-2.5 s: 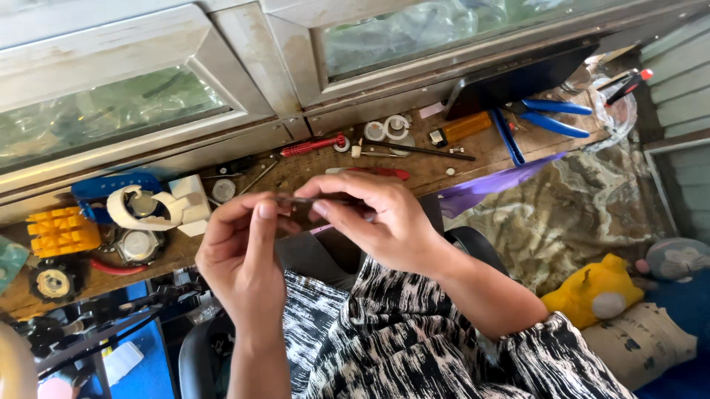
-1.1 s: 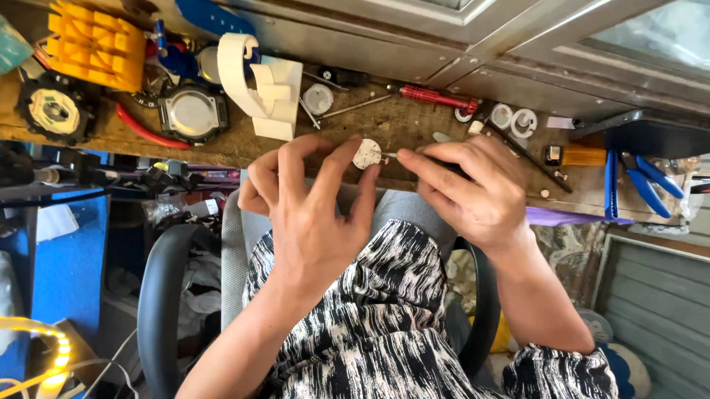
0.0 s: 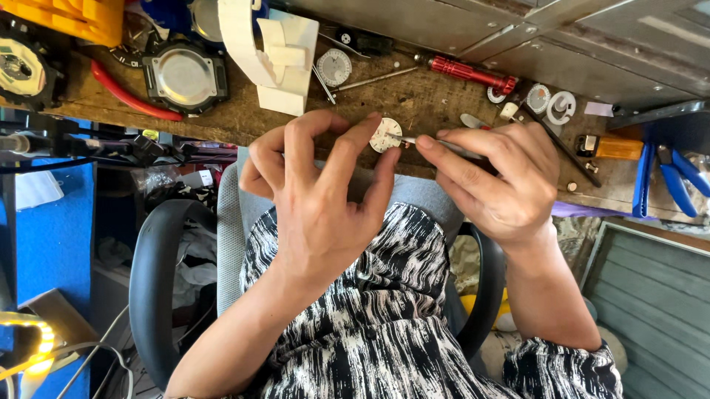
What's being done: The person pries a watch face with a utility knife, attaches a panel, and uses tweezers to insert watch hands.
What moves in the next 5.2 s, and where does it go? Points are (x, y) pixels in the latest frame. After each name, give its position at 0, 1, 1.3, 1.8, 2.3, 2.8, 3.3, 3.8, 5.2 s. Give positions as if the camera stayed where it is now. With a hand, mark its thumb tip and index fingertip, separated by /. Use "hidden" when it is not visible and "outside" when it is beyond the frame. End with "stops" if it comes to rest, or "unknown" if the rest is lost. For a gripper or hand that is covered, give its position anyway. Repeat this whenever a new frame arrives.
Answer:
metal tweezers: (453, 150) (494, 136) (488, 148) (561, 188) (516, 173) (475, 168) (472, 168) (475, 162) (462, 164)
right hand: (434, 154)/(423, 141) (503, 157)/(496, 128) (482, 165)/(500, 149) (527, 173)/(538, 173) (491, 167)/(490, 154) (454, 157)/(454, 150) (445, 157)/(445, 150) (455, 154)/(455, 148) (439, 147)/(410, 140)

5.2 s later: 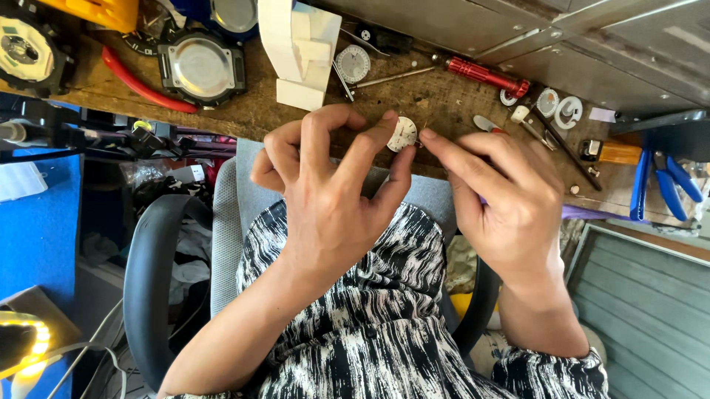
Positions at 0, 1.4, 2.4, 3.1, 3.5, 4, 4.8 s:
round white watch dial with movement and crown: (402, 133) (402, 135) (412, 142) (428, 138) (453, 146) (461, 146) (451, 146)
metal tweezers: (479, 162) (473, 162) (499, 176) (485, 165) (517, 171) (511, 162) (510, 163)
left hand: (410, 140)/(395, 123) (408, 139)/(396, 125) (416, 154)/(404, 137) (430, 165)/(409, 111) (473, 187)/(490, 109) (460, 171)/(473, 115) (453, 163)/(467, 123)
right hand: (455, 144)/(428, 136) (457, 151)/(421, 132) (473, 163)/(470, 141) (449, 148)/(455, 143) (474, 156)/(487, 149) (470, 156)/(485, 130) (465, 156)/(478, 148)

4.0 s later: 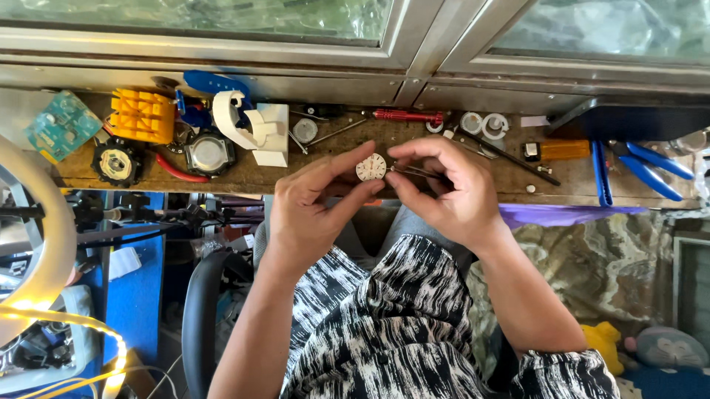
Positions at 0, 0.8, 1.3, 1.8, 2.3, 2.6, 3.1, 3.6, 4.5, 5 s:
right hand: (392, 174)/(395, 154) (385, 175)/(391, 167) (385, 174)/(391, 168) (389, 180)/(392, 152) (387, 174)/(391, 166) (391, 172)/(392, 160) (385, 175)/(391, 163) stops

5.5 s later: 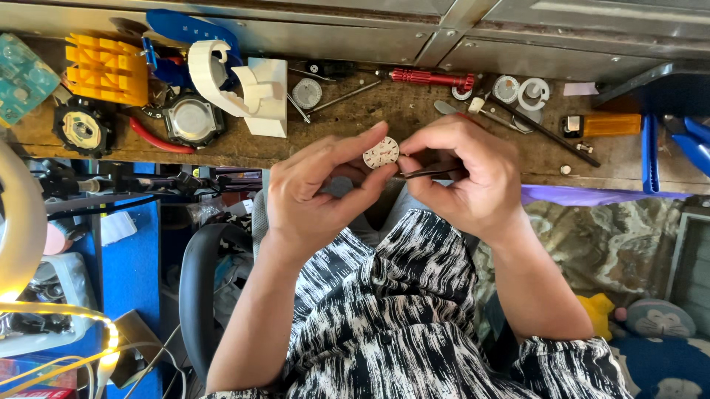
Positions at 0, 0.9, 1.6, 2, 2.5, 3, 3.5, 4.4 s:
metal tweezers: (435, 172) (441, 167) (443, 166) (445, 159) (446, 157) (444, 158) (443, 162) (443, 165)
right hand: (405, 174)/(406, 147) (406, 154)/(407, 143) (405, 157)/(410, 135) (410, 146)/(409, 142) (414, 146)/(409, 141) (411, 146)/(410, 144) (409, 150)/(408, 140) (401, 155)/(407, 138)

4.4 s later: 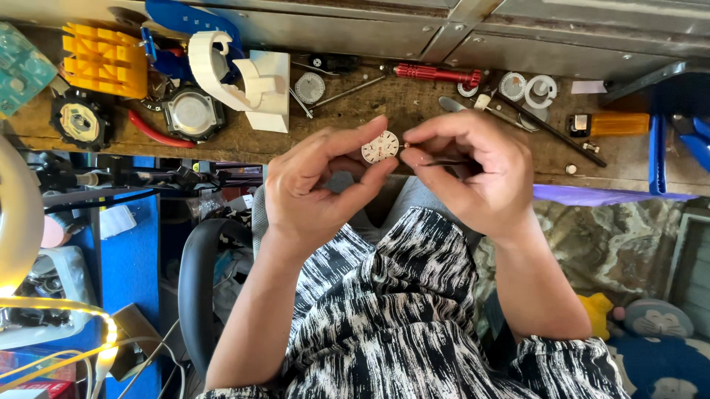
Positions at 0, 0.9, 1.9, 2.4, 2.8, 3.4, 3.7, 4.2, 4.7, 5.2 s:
metal tweezers: (448, 163) (448, 163) (444, 171) (441, 173) (447, 175) stops

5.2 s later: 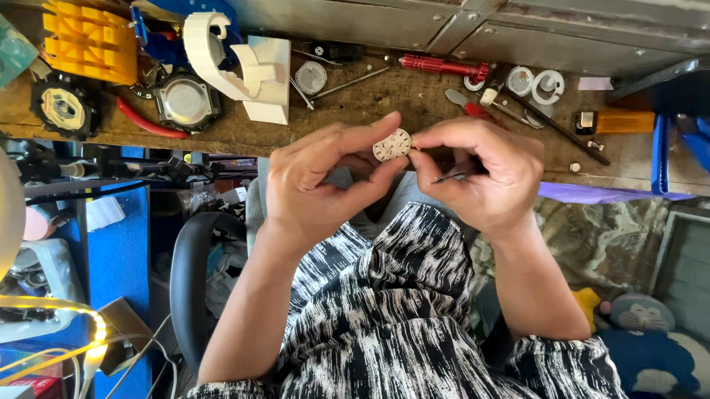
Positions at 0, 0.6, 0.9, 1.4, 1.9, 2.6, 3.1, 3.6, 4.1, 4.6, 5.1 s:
metal tweezers: (455, 174) (460, 172) (458, 172) (461, 173) (461, 172) (459, 174) (446, 171) (444, 172) (467, 162) (470, 154) (466, 158)
right hand: (410, 148)/(419, 141) (415, 151)/(426, 140) (414, 147)/(426, 141) (413, 148)/(428, 134) (415, 147)/(427, 138) (413, 151)/(427, 140) (410, 161)/(424, 146) (416, 177)/(424, 144) (422, 145)/(423, 134) (436, 145)/(427, 126) (415, 146)/(423, 135)

